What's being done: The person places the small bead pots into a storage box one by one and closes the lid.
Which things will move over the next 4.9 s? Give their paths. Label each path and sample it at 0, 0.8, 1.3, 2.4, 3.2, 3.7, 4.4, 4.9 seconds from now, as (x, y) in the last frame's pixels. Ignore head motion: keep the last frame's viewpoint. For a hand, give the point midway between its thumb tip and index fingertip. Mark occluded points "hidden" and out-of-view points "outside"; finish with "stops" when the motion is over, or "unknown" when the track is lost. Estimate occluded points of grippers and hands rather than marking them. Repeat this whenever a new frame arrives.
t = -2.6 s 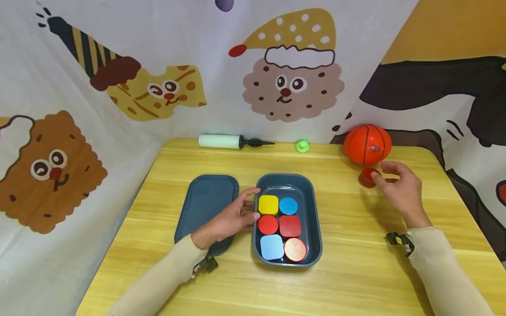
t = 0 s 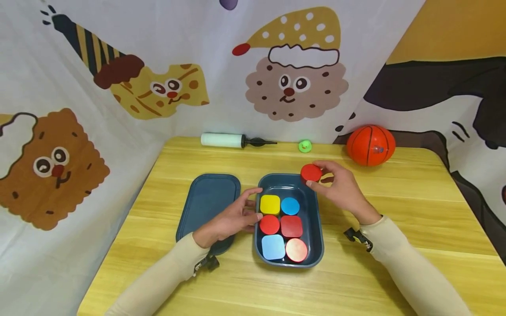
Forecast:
round red bead pot: (311, 174) (289, 185) (282, 189) (289, 187) stops
dark blue storage box lid: (208, 210) (208, 210) (208, 210) (208, 210) (208, 210) (209, 214) (208, 207) (210, 198)
left hand: (263, 203) (263, 203) (263, 203) (260, 216) (210, 202) (189, 207) (181, 210) (180, 205)
right hand: (312, 174) (289, 187) (287, 190) (264, 212) (212, 214) (227, 211) (233, 205) (241, 199)

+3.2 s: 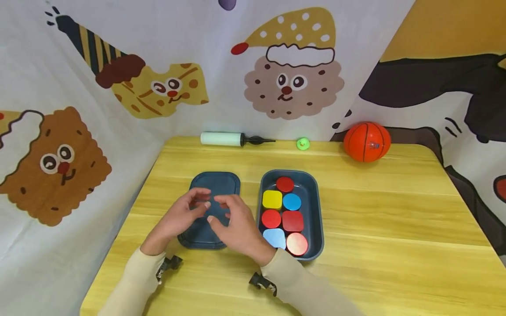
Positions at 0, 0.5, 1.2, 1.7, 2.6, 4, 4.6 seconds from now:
dark blue storage box lid: (210, 209) (210, 210) (208, 203) (211, 194) (266, 186) (293, 191) (293, 196)
left hand: (210, 198) (190, 204) (182, 206) (181, 201) (231, 192) (261, 168) (263, 173)
right hand: (213, 209) (227, 206) (233, 201) (241, 195) (298, 167) (329, 198) (323, 200)

